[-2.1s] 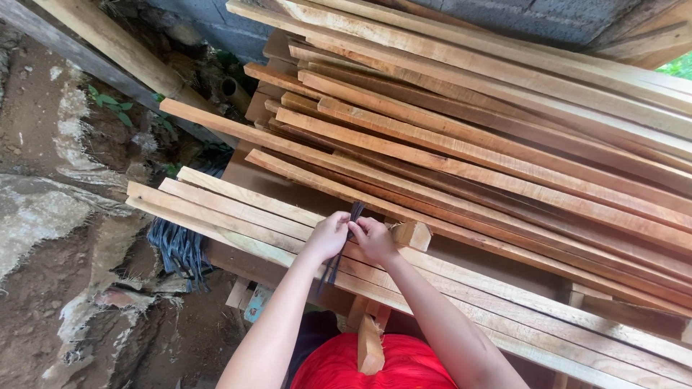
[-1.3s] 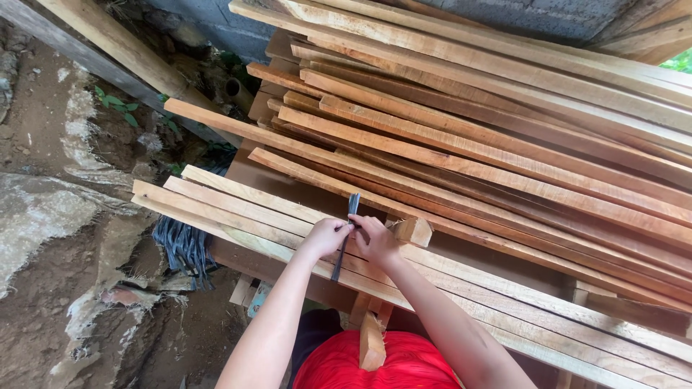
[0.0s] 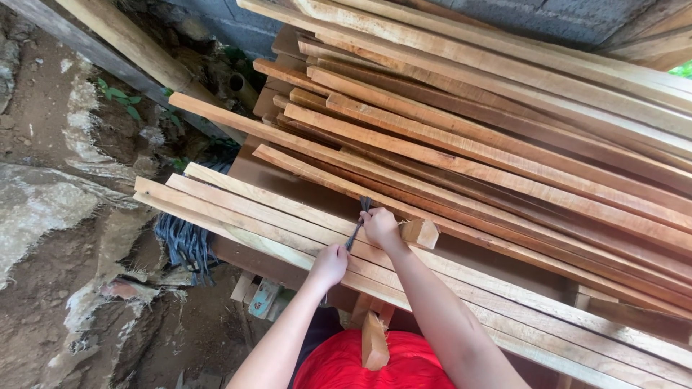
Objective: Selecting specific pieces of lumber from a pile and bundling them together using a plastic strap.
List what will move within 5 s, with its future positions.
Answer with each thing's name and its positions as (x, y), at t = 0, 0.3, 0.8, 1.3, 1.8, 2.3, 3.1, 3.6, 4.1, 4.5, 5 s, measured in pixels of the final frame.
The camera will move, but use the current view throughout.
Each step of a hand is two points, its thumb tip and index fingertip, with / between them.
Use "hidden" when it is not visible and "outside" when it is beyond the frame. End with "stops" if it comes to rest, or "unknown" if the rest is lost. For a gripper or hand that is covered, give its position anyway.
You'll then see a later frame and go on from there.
black plastic strap: (355, 233) (358, 223) (357, 232) (358, 220) (361, 223) (358, 232) (359, 232) (364, 237) (361, 241) (358, 238) (363, 228)
left hand: (343, 247)/(346, 259) (354, 214)/(359, 223) (357, 245)/(355, 259) (349, 223)/(348, 231) (358, 232)/(352, 241) (360, 237)/(355, 240) (360, 237)/(357, 242) (358, 240)/(358, 249) (356, 243)/(359, 255) (355, 243)/(359, 253) (360, 220)/(365, 232)
right hand: (361, 212)/(361, 221) (357, 216)/(361, 219) (362, 210)/(359, 217) (367, 202)/(362, 208) (362, 209)/(365, 216) (365, 230)/(366, 233) (365, 220)/(366, 228) (370, 216)/(366, 224) (366, 230)/(366, 233) (360, 225)/(359, 229) (369, 214)/(364, 220)

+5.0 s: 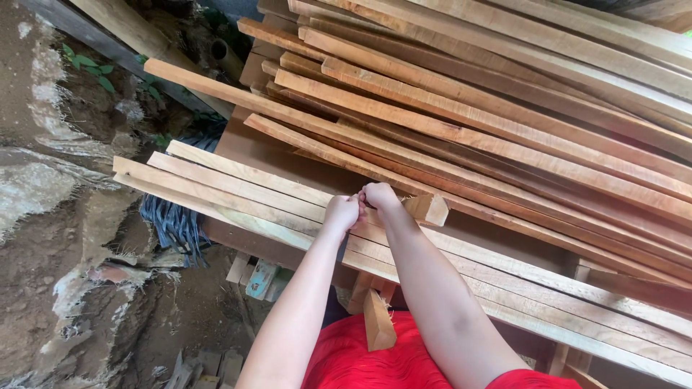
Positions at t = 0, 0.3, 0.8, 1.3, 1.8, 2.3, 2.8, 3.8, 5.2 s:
black plastic strap: (360, 203) (360, 209) (356, 214) (351, 232) (350, 216) (354, 201) (357, 192) stops
left hand: (357, 195)/(363, 207) (359, 210)/(358, 224) (341, 213)/(350, 219) (346, 254)/(351, 273) (331, 246)/(333, 265) (340, 152)/(340, 168) (349, 197)/(347, 180) (361, 195)/(355, 197) (359, 195)/(356, 196)
right hand: (365, 189)/(360, 195) (364, 193)/(359, 199) (362, 192)/(358, 198) (357, 188)/(358, 196) (361, 171)/(354, 181) (352, 193)/(349, 196) (358, 189)/(353, 196) (361, 186)/(360, 193) (367, 195)/(362, 186)

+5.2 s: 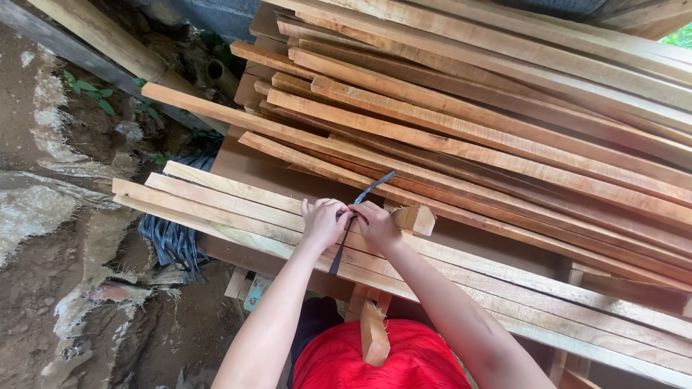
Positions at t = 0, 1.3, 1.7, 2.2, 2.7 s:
right hand: (356, 215)/(351, 206) (357, 213)/(360, 204) (355, 222)/(366, 225) (358, 238)/(369, 236) (362, 194)/(355, 201)

